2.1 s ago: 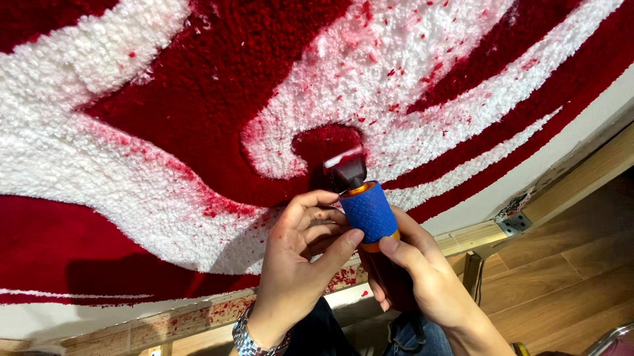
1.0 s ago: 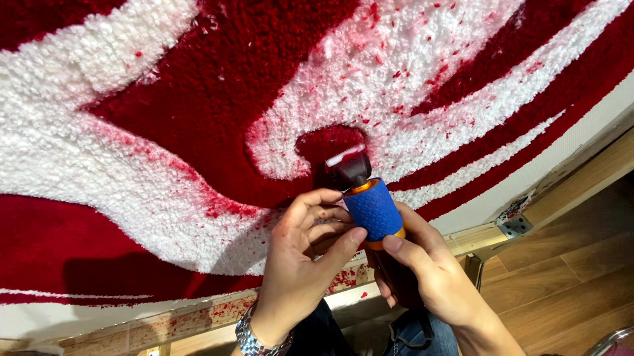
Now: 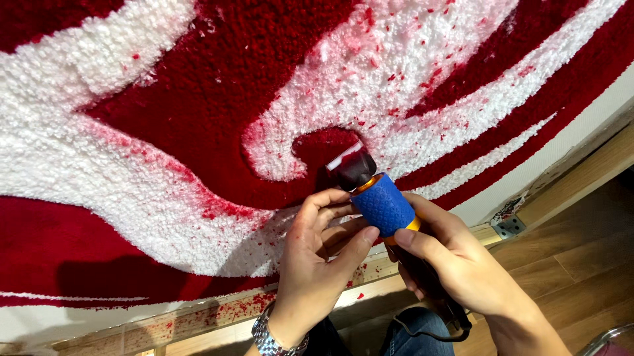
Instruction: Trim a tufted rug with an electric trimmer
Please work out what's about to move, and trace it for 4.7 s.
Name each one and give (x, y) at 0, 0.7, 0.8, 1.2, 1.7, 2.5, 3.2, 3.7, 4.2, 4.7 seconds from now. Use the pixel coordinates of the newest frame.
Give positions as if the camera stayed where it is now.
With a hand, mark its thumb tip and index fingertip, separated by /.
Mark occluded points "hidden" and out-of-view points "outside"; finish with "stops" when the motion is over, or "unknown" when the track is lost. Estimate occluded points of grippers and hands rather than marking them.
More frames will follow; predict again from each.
electric trimmer with blue grip: (385, 208) (397, 208) (399, 206) (408, 195) (408, 193) (407, 191) (410, 190) stops
left hand: (374, 233)/(351, 198) (389, 240)/(360, 200) (395, 245)/(361, 200) (409, 255)/(366, 194) (412, 254)/(368, 192) (410, 254)/(366, 191) (414, 257)/(368, 191) (411, 255)/(365, 189) (419, 258)/(372, 192) (416, 256)/(369, 190)
right hand: (397, 233)/(376, 207) (410, 236)/(388, 204) (413, 233)/(389, 205) (426, 221)/(399, 201) (426, 218)/(400, 196) (427, 218)/(400, 186) (430, 218)/(401, 191) (428, 217)/(398, 184) (435, 218)/(408, 185) (433, 218)/(405, 180)

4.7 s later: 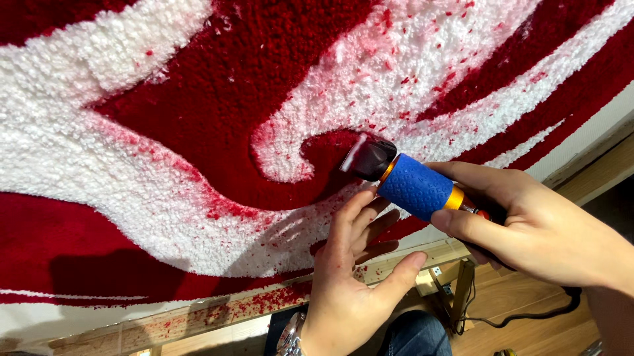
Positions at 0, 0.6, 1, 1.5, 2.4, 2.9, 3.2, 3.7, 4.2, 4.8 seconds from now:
electric trimmer with blue grip: (417, 188) (424, 192) (417, 188) (413, 189) (419, 187) (421, 187) (432, 187) (427, 184) stops
left hand: (420, 259)/(374, 191) (426, 265)/(378, 195) (422, 262)/(374, 192) (415, 263)/(368, 192) (422, 264)/(375, 191) (421, 265)/(373, 195) (430, 268)/(387, 193) (425, 267)/(380, 193) (428, 268)/(385, 194) (425, 268)/(380, 193)
right hand: (437, 220)/(409, 182) (440, 223)/(414, 192) (435, 221)/(407, 186) (431, 222)/(403, 178) (439, 219)/(409, 178) (443, 217)/(409, 172) (455, 214)/(417, 179) (452, 209)/(414, 172) stops

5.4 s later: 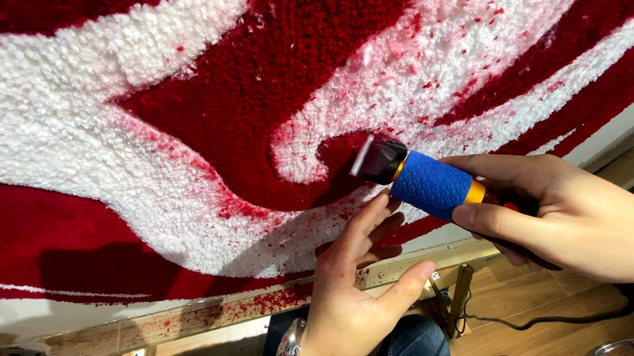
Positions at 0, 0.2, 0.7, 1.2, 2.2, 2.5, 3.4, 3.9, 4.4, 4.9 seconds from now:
electric trimmer with blue grip: (433, 186) (433, 186) (433, 189) (434, 186) (426, 185) (420, 185) (441, 191) (438, 187) (446, 196) (441, 194)
left hand: (430, 271)/(387, 195) (428, 269)/(386, 196) (430, 272)/(387, 195) (430, 269)/(388, 197) (423, 270)/(379, 196) (419, 268)/(373, 196) (431, 275)/(391, 203) (431, 268)/(392, 198) stops
right hand: (459, 214)/(418, 175) (458, 214)/(417, 175) (457, 220)/(416, 180) (459, 215)/(418, 177) (452, 216)/(413, 172) (446, 216)/(407, 179) (468, 219)/(424, 179) (461, 218)/(431, 173) (462, 233)/(445, 176) (459, 229)/(440, 174)

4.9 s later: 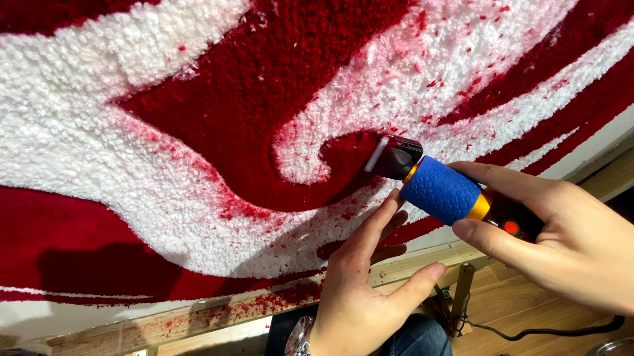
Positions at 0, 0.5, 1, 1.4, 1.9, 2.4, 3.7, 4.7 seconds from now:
electric trimmer with blue grip: (443, 192) (436, 189) (432, 188) (429, 188) (436, 192) (431, 190) (419, 188) (422, 188)
left hand: (436, 269)/(396, 196) (430, 266)/(388, 195) (428, 268)/(385, 193) (426, 267)/(381, 190) (431, 269)/(388, 195) (426, 268)/(383, 194) (418, 270)/(373, 198) (419, 270)/(373, 193)
right hand: (460, 227)/(441, 171) (454, 226)/(436, 171) (451, 226)/(431, 167) (447, 227)/(428, 170) (454, 230)/(437, 171) (449, 228)/(428, 170) (439, 226)/(416, 170) (441, 227)/(423, 169)

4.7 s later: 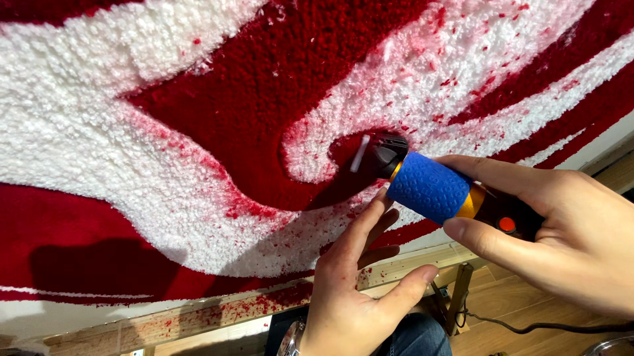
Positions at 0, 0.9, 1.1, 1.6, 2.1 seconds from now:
right hand: (451, 228)/(431, 170) (453, 228)/(435, 169) (451, 228)/(430, 166) (444, 226)/(423, 165) (465, 227)/(444, 164)

